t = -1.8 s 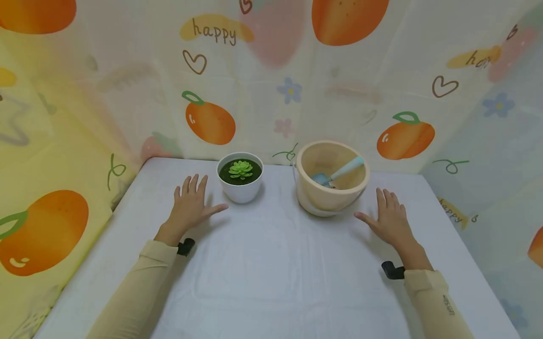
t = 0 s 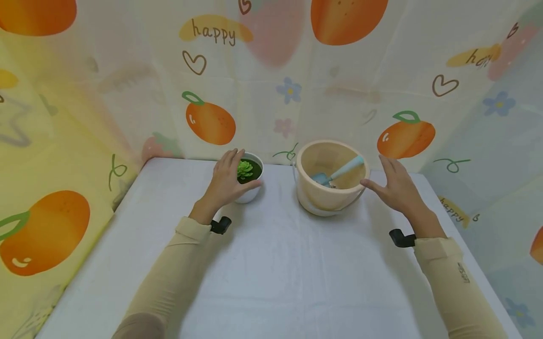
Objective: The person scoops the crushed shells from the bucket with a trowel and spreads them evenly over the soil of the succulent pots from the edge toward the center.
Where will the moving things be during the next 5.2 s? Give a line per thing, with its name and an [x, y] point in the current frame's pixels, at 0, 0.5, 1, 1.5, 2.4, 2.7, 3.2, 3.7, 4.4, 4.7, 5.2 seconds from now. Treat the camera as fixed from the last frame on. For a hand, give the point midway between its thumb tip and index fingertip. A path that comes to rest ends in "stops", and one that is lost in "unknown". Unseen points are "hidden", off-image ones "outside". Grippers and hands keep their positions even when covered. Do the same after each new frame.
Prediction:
light blue trowel: [336, 174] [336, 174] [336, 174] [336, 174] [337, 174] [333, 168] [325, 165] [337, 162] [337, 167] [341, 164] [332, 165]
left hand: [249, 166] [265, 162] [284, 163] [296, 166] [304, 168] stops
right hand: [364, 168] [357, 163] [349, 160] [346, 160] [348, 165] [336, 159] [319, 161] [330, 155] [331, 160] [335, 155] [330, 152]

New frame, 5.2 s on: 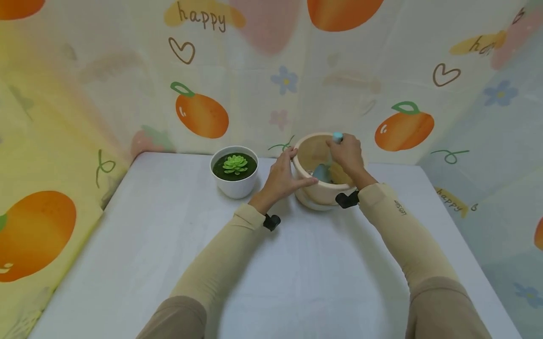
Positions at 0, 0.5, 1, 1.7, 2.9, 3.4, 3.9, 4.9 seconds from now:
light blue trowel: [329, 160] [327, 161] [325, 160] [331, 158] [338, 154] [347, 152] [350, 150] [351, 152]
right hand: [327, 146] [325, 148] [321, 152] [332, 144] [351, 136] [364, 135] [371, 135] [371, 136]

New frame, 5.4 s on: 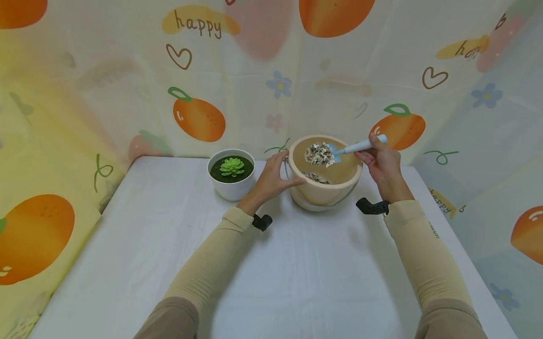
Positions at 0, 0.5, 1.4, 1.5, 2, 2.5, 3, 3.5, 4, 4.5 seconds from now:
light blue trowel: [344, 150] [342, 148] [329, 145] [326, 145] [314, 143] [301, 144] [289, 145] [278, 146] [268, 147] [262, 148]
left hand: [291, 165] [285, 162] [268, 158] [266, 157] [258, 157] [248, 156] [237, 157] [229, 158] [220, 163] [216, 166]
right hand: [365, 134] [362, 132] [349, 128] [347, 128] [334, 127] [320, 128] [308, 129] [298, 131] [287, 132] [281, 132]

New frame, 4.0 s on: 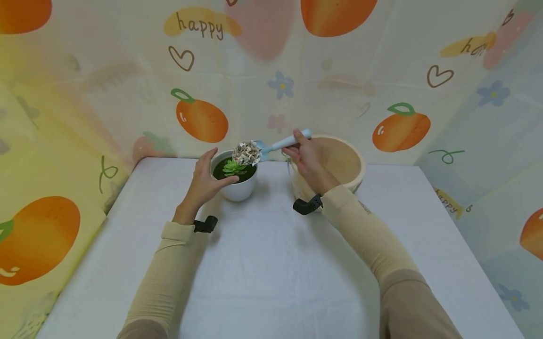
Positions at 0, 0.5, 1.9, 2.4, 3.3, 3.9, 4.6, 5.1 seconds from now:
light blue trowel: [271, 148] [264, 149] [253, 155] [251, 156] [247, 155] stops
right hand: [290, 132] [283, 132] [269, 137] [266, 140] [260, 138] [255, 139] [251, 138] [250, 139]

